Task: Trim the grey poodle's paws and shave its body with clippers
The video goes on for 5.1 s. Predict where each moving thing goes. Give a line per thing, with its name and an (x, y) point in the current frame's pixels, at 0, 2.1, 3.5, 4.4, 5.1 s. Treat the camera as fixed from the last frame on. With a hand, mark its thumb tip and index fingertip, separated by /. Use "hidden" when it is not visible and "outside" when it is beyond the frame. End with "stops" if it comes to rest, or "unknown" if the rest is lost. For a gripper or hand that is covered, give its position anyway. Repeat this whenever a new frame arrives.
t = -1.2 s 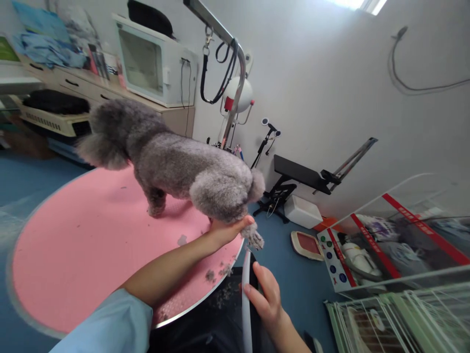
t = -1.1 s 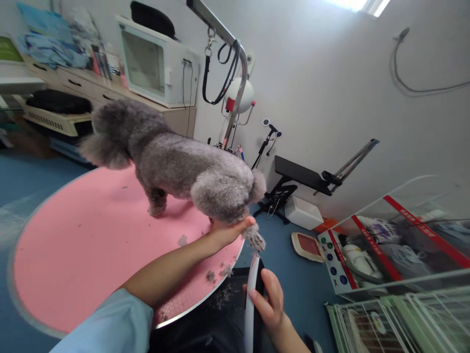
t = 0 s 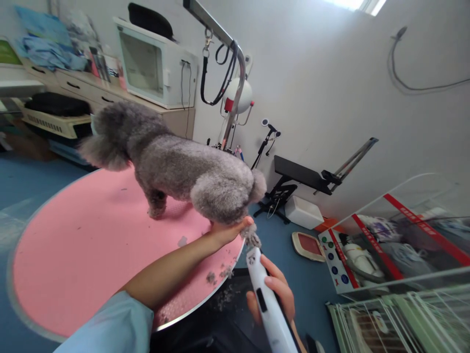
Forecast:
white and black electric clippers: (267, 302) hidden (264, 295) (246, 293) (246, 293)
left hand: (255, 219)/(242, 215) (256, 217)/(248, 222) (256, 220)/(249, 225) (260, 221)/(250, 226) (259, 220)/(247, 224)

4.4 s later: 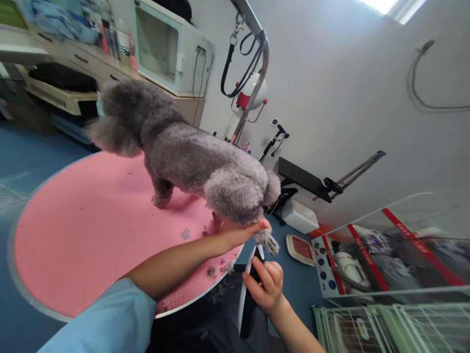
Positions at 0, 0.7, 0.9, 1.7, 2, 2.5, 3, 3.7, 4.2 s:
white and black electric clippers: (248, 292) (248, 293) (248, 297) (250, 301) (244, 300) (266, 310) (305, 306) (303, 297) (310, 293)
left hand: (268, 223)/(257, 227) (268, 222)/(254, 224) (268, 221)/(256, 225) (264, 219)/(250, 220) (266, 220)/(252, 224) (264, 220)/(253, 223) (262, 220)/(253, 224) (262, 218)/(251, 220) (262, 220)/(251, 226)
right hand: (249, 271)/(246, 277) (248, 268)/(244, 274) (247, 271)/(244, 277) (248, 275)/(244, 279) (249, 274)/(245, 275) (255, 295)/(269, 293) (289, 304)/(299, 278) (288, 287)/(295, 268) (295, 285)/(297, 267)

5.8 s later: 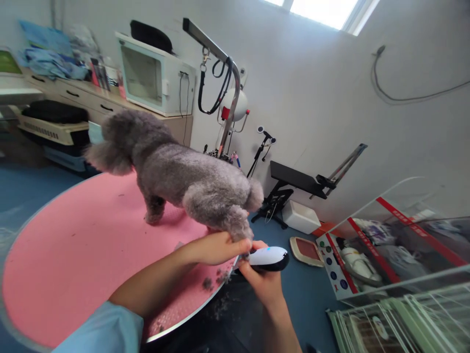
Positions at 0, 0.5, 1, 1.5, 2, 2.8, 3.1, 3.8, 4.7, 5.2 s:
white and black electric clippers: (267, 258) (296, 295) (286, 299) (265, 300) (274, 304) (260, 300) (279, 295) (291, 272) (297, 293) (289, 298)
right hand: (241, 256)/(245, 247) (287, 288)/(283, 264) (268, 294)/(281, 270) (243, 288)/(269, 273) (256, 289)/(275, 282) (242, 279)/(261, 277) (259, 281)/(277, 269) (284, 268)/(284, 251) (276, 286)/(285, 272) (274, 293)/(284, 284)

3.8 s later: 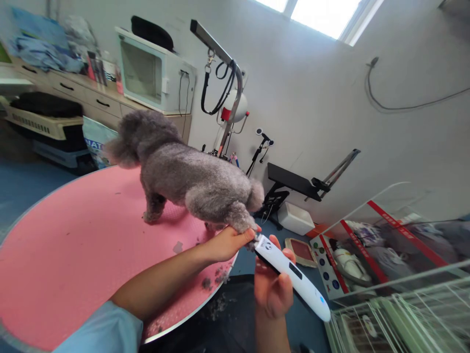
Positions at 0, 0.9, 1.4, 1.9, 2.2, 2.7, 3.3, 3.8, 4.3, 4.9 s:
white and black electric clippers: (291, 274) (297, 294) (289, 298) (276, 296) (289, 294) (296, 272) (259, 301) (275, 294) (284, 305) (267, 303)
right hand: (284, 269)/(284, 253) (277, 286)/(285, 273) (275, 294)/(284, 285) (259, 286)/(270, 283) (266, 275)/(270, 260) (289, 276)/(283, 256) (248, 281)/(259, 289) (255, 275)/(253, 258) (265, 293)/(285, 288) (249, 286)/(276, 294)

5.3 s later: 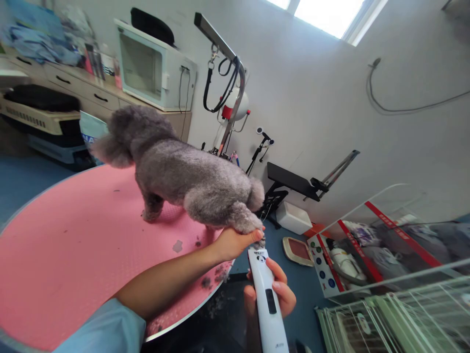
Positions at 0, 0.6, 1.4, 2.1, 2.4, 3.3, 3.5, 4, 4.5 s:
white and black electric clippers: (267, 299) (274, 298) (280, 301) (262, 295) (265, 296) (277, 301) (291, 293) (273, 299) (286, 288)
right hand: (249, 287)/(274, 286) (257, 290)/(279, 285) (262, 316)/(292, 297) (253, 276)/(262, 287) unknown

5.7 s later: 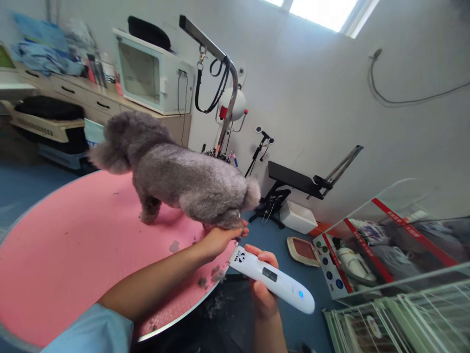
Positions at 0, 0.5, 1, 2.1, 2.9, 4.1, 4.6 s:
white and black electric clippers: (271, 277) (264, 283) (274, 276) (278, 282) (277, 276) (252, 249) (250, 255)
grey poodle: (175, 173) (181, 179) (189, 182) (193, 182) (191, 181) (191, 184) (194, 188)
left hand: (246, 230)/(246, 225) (212, 215)/(222, 226) (220, 226)/(218, 233) (223, 225)/(217, 231) (222, 223)/(219, 229) (212, 231)/(209, 235) (208, 236)/(207, 238)
right hand: (256, 281)/(260, 258) (248, 279)/(254, 264) (258, 276)/(261, 258) (267, 281)/(263, 262) (260, 273)/(263, 256) (249, 253)/(243, 242) (241, 255)/(238, 246)

